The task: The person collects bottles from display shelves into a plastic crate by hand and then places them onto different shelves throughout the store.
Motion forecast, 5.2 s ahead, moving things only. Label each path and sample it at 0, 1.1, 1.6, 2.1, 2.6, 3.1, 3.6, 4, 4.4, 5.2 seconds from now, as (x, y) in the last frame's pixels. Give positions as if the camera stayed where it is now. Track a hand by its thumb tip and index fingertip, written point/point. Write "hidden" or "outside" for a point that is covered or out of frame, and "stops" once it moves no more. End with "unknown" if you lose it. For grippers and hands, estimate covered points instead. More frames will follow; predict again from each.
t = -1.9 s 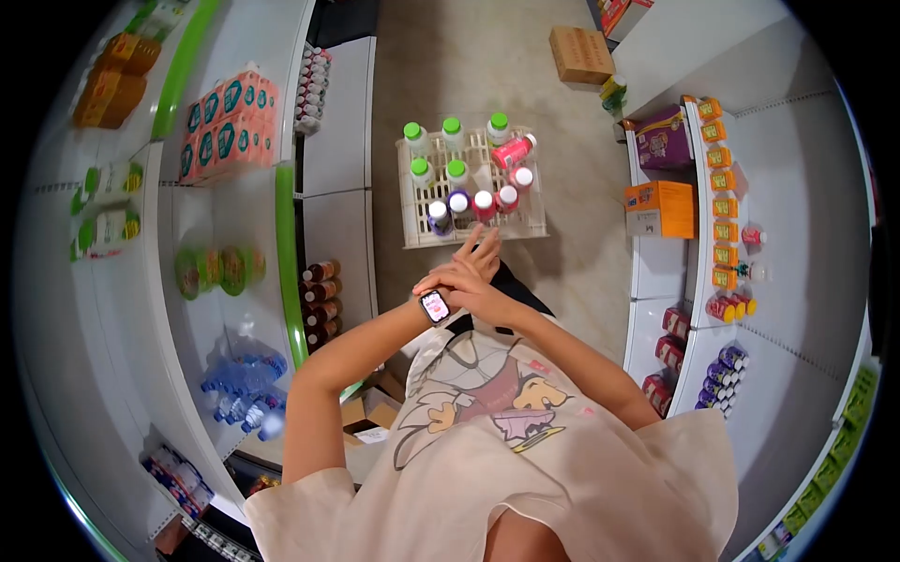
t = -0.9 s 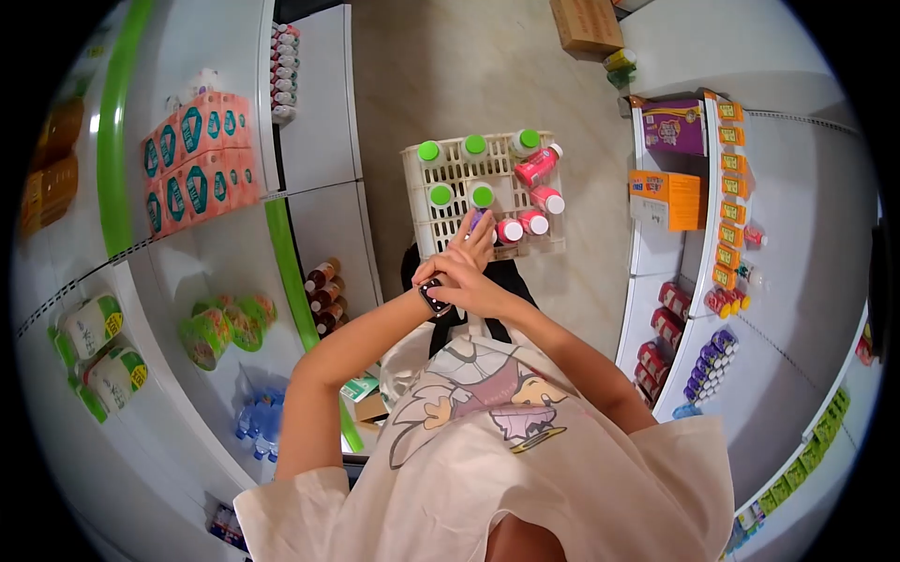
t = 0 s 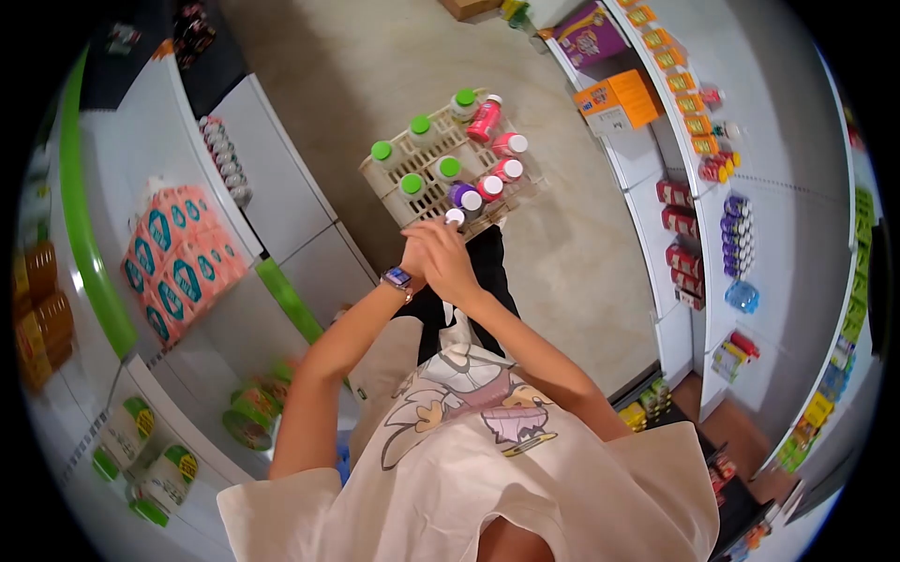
purple grape juice bottle with white cap: (454, 222) (628, 284) (694, 300) (805, 193) hidden hidden hidden hidden hidden hidden
left hand: (455, 248)/(453, 229) (675, 310)/(683, 291) (730, 312)/(732, 299) (827, 209)/(829, 199) unknown
right hand: (421, 248)/(413, 233) (650, 310)/(663, 284) (727, 318)/(723, 310) (830, 219)/(836, 216) unknown

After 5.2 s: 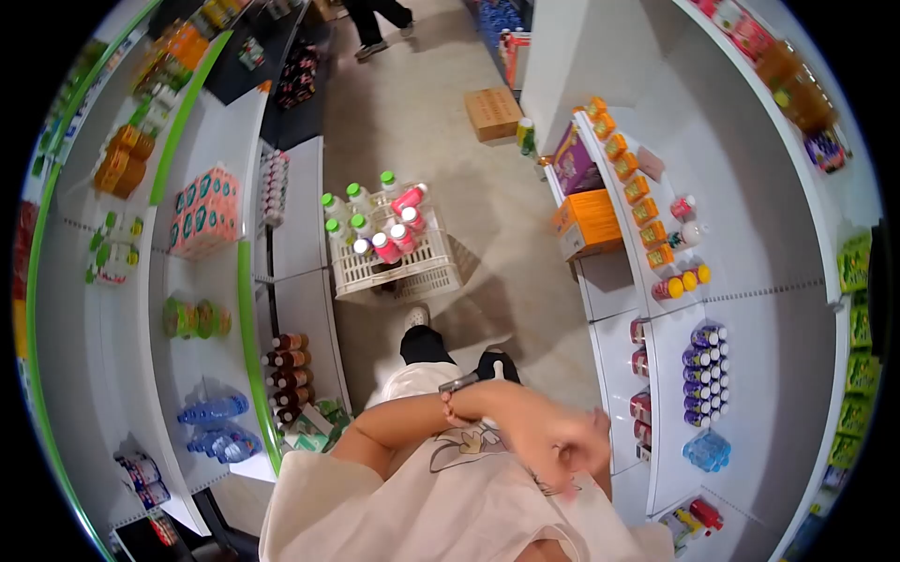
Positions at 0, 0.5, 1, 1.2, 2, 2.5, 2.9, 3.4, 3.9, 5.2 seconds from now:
purple grape juice bottle with white cap: (366, 249) (366, 249) (372, 248) (366, 264) (467, 272) (636, 282) (717, 235) (794, 148) (811, 144) (816, 143)
left hand: (562, 488)/(563, 465) (357, 324)/(350, 313) (359, 251)/(359, 237) (357, 266)/(353, 251) (461, 264)/(478, 244) (636, 263)/(645, 260) (715, 243)/(717, 226) (789, 160)/(793, 129) (805, 152)/(808, 125) (756, 188)/(758, 197)
right hand: (591, 409)/(589, 409) (461, 300)/(462, 299) (361, 261)/(369, 247) (359, 270)/(362, 256) (453, 289)/(478, 260) (643, 298)/(654, 279) (739, 239)/(741, 232) (806, 139)/(826, 155) (817, 135)/(836, 153) (743, 195)/(751, 188)

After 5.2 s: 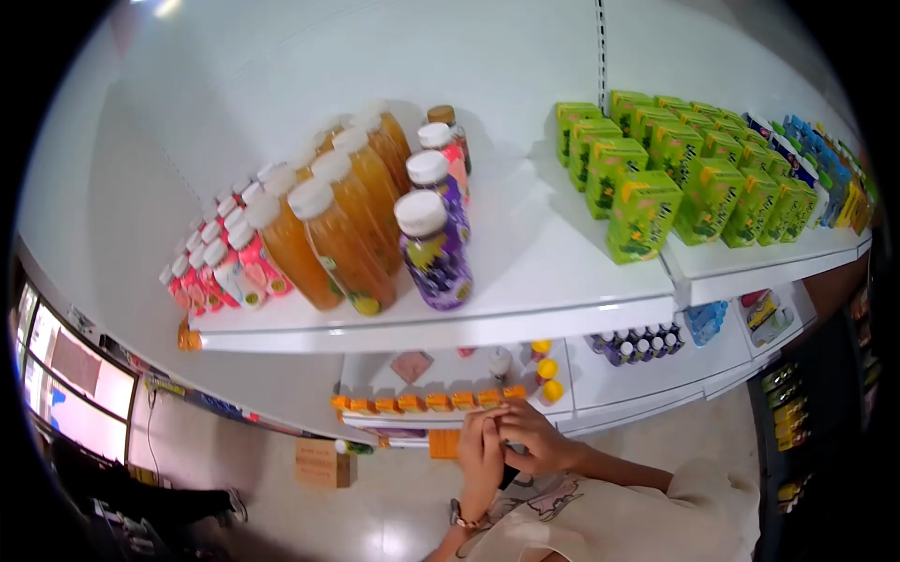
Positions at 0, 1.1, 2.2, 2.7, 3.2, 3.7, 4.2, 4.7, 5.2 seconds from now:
pink peach juice bottle with white cap: outside outside outside outside outside outside outside outside (573, 544)
left hand: (494, 421)/(504, 412) outside outside outside outside outside outside outside outside/(561, 546)
right hand: (500, 451)/(493, 433) outside outside outside outside outside outside outside outside/(579, 537)

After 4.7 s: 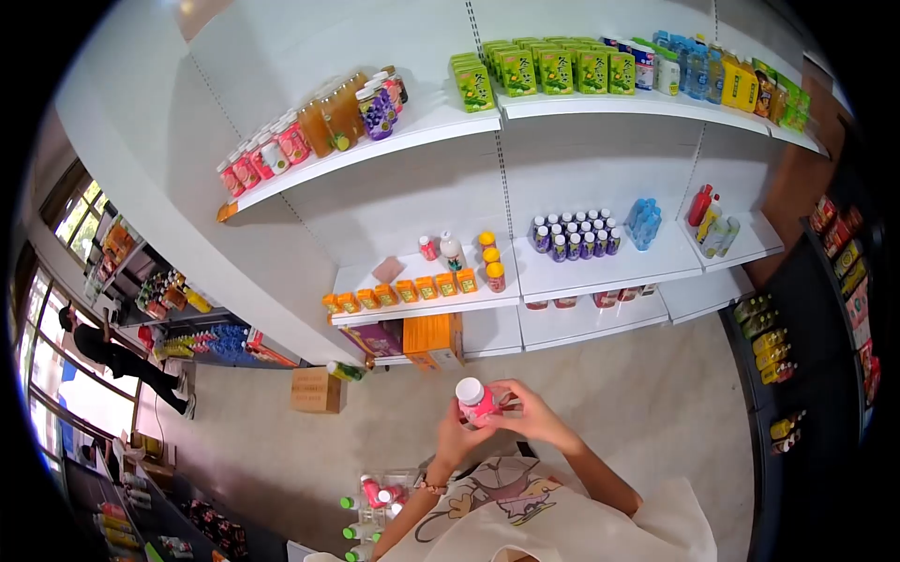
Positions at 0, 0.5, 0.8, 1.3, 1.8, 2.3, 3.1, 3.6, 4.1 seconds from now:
pink peach juice bottle with white cap: (475, 402) (476, 311) (439, 193) (412, 98) (408, 88) (413, 77) (423, 72) (418, 72) (414, 66)
left hand: (498, 427)/(472, 400) (483, 333)/(466, 312) (445, 223)/(424, 203) (397, 138)/(396, 126) (398, 104)/(406, 100) (410, 83)/(418, 81) (423, 76)/(431, 76) (423, 74)/(432, 75) (493, 237)/(482, 212)
right hand: (491, 421)/(490, 387) (467, 322)/(477, 298) (435, 201)/(443, 171) (408, 106)/(412, 83) (413, 92)/(422, 87) (413, 83)/(411, 79) (427, 80)/(429, 80) (426, 77)/(432, 79) (478, 224)/(462, 222)

